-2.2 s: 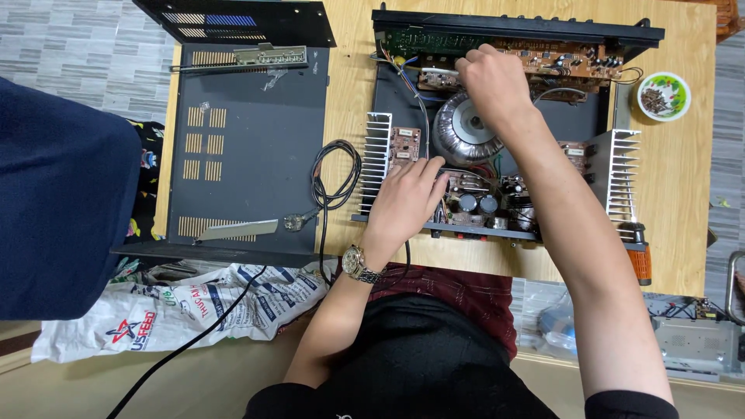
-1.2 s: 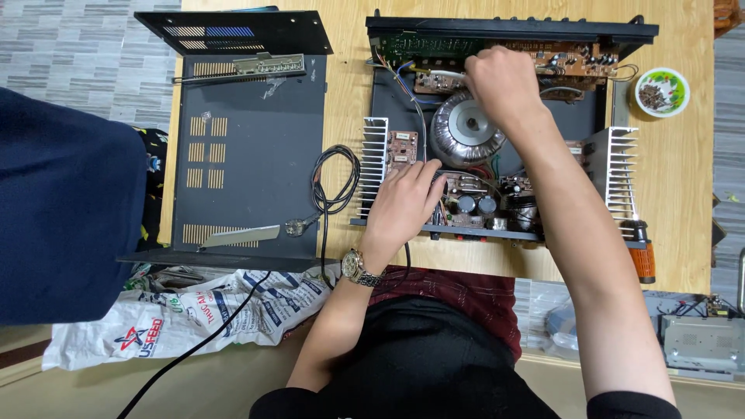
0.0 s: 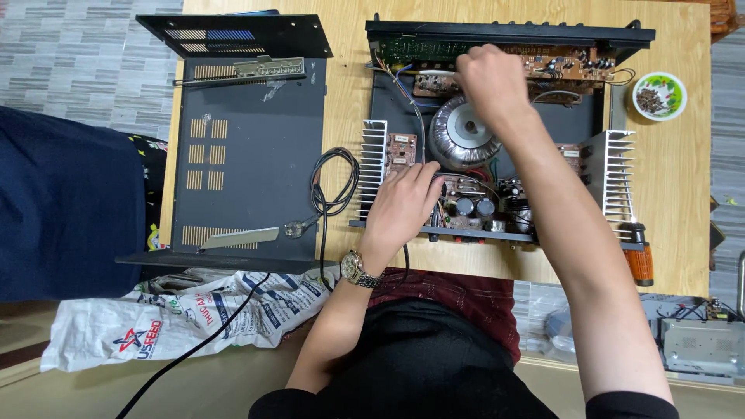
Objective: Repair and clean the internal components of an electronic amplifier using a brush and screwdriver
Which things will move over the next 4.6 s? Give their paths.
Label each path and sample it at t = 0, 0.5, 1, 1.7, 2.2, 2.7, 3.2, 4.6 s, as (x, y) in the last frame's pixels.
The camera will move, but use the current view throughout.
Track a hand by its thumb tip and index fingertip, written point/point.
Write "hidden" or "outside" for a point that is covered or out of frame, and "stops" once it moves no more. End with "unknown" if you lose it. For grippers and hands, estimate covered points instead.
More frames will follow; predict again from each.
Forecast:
white-handled toothbrush: (442, 73) (448, 73) (455, 75) (427, 74) (439, 76) (445, 76) (433, 74) (641, 190)
right hand: (449, 80)/(471, 79) (458, 74)/(476, 75) (465, 76)/(482, 77) (436, 80)/(455, 79) (447, 82)/(465, 80) (458, 79)/(471, 76) (450, 79)/(466, 85) (655, 230)/(651, 221)

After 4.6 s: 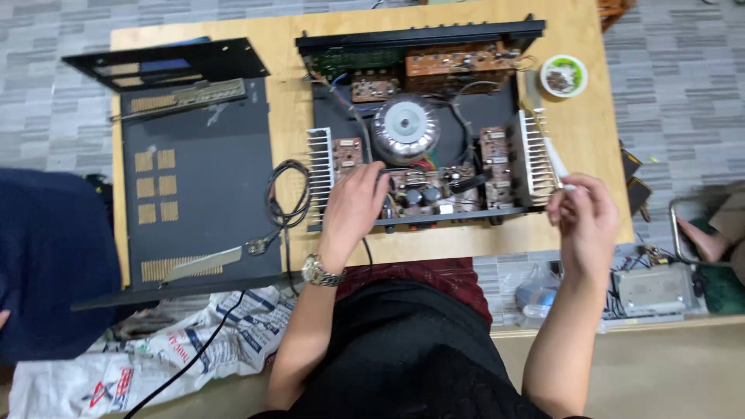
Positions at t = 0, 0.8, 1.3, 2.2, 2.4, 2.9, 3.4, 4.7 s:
white-handled toothbrush: (554, 157) (534, 100) (457, 108) (439, 110) (443, 111) (441, 118) (439, 114) (582, 161)
right hand: (571, 189)/(566, 182) (572, 105)/(565, 115) (473, 114)/(487, 119) (460, 125)/(461, 122) (461, 127)/(462, 120) (454, 139)/(455, 133) (458, 137)/(457, 137) (588, 196)/(593, 187)

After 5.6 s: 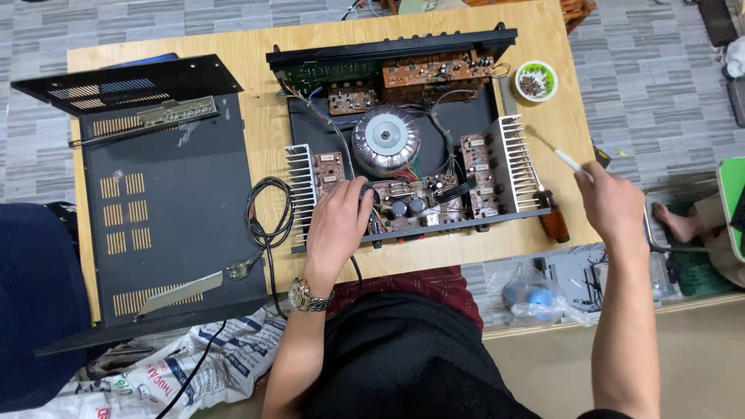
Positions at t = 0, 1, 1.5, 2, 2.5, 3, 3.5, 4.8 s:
white-handled toothbrush: (561, 155) (574, 169) (546, 194) (564, 179) (524, 163) (513, 126) (528, 105) (562, 169)
open black amplifier chassis: (406, 144) (406, 144) (406, 144) (406, 144) (407, 144) (400, 122) (397, 103) (396, 104)
orange-handled screwdriver: (547, 203) (547, 203) (547, 203) (547, 203) (547, 203) (547, 203) (547, 203) (565, 246)
left hand: (370, 193)/(367, 181) (370, 192)/(367, 181) (371, 191)/(366, 179) (390, 218)/(372, 205) (385, 217)/(362, 217) (379, 185)/(362, 187) (373, 161)/(357, 169) (388, 175)/(391, 180)
right hand: (578, 174)/(587, 179) (584, 194)/(590, 204) (558, 210)/(570, 222) (555, 201)/(546, 211) (515, 190)/(513, 197) (506, 154)/(505, 163) (530, 134)/(523, 145) (555, 224)/(558, 230)

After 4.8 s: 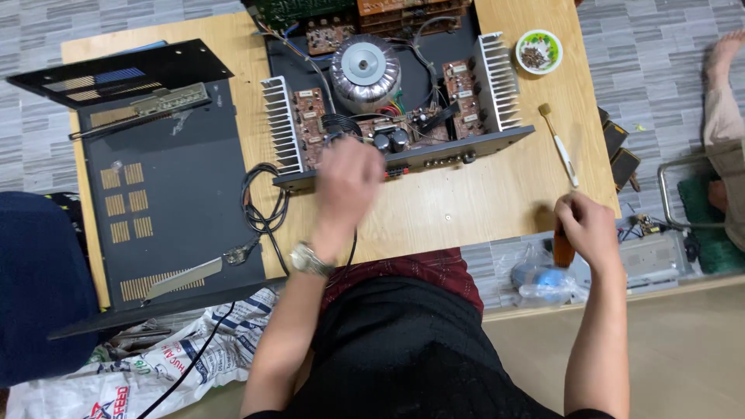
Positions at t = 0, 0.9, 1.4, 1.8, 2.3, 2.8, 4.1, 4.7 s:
orange-handled screwdriver: (563, 227) (544, 239) (542, 240) (542, 239) (538, 241) (539, 231) (541, 250) (383, 100)
left hand: (376, 157)/(380, 162) (562, 289)/(550, 291) (562, 289)/(552, 290) (564, 283)/(553, 290) (562, 282)/(556, 289) (562, 281)/(561, 287) (549, 291)/(548, 279) (357, 121)/(349, 86)
right hand: (557, 204)/(560, 210) (533, 200)/(526, 227) (533, 200)/(526, 227) (534, 199)/(527, 227) (534, 200)/(532, 228) (529, 204)/(534, 224) (526, 224)/(524, 246) (391, 127)/(394, 80)

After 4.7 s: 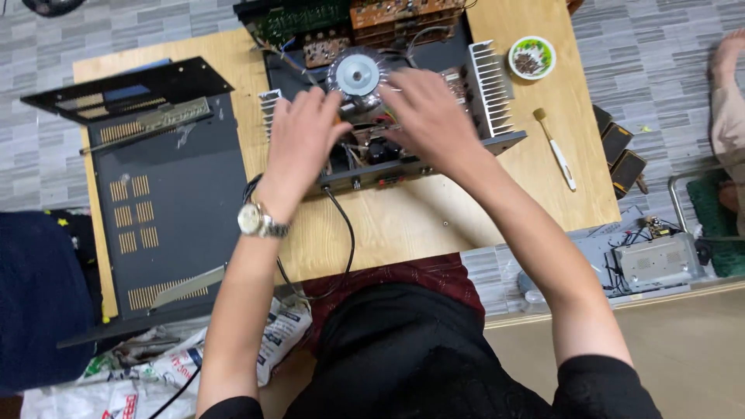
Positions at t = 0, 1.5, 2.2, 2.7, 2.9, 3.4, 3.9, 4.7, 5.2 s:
orange-handled screwdriver: (363, 107) (356, 84) stops
left hand: (348, 128)/(339, 95) (329, 98)/(327, 75) (329, 100)/(329, 76) (332, 97)/(329, 83) (334, 90)/(331, 83) (330, 94)/(327, 90) (325, 96)/(323, 76) (331, 97)/(327, 72) (332, 99)/(330, 72)
right hand: (381, 133)/(381, 88) (368, 93)/(361, 74) (370, 92)/(362, 73) (367, 99)/(361, 72) (366, 96)/(364, 75) (366, 94)/(366, 75) (365, 89)/(365, 68) (369, 87)/(365, 68) (363, 87)/(364, 64)

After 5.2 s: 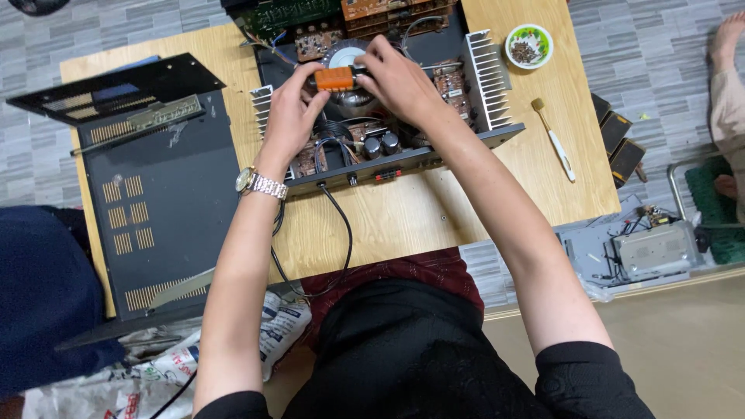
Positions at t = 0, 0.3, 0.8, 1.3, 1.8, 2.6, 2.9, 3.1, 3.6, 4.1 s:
left hand: (327, 94)/(324, 67) (328, 97)/(325, 76) (323, 101)/(319, 70) (325, 99)/(318, 74) (324, 98)/(316, 76) (321, 100)/(309, 66) (318, 90)/(314, 86) (317, 100)/(312, 69) stops
right hand: (358, 81)/(359, 57) (357, 101)/(364, 69) (360, 86)/(357, 68) (358, 85)/(352, 68) (359, 85)/(352, 68) (356, 87)/(356, 69) (356, 91)/(352, 68) (354, 85)/(354, 71) stops

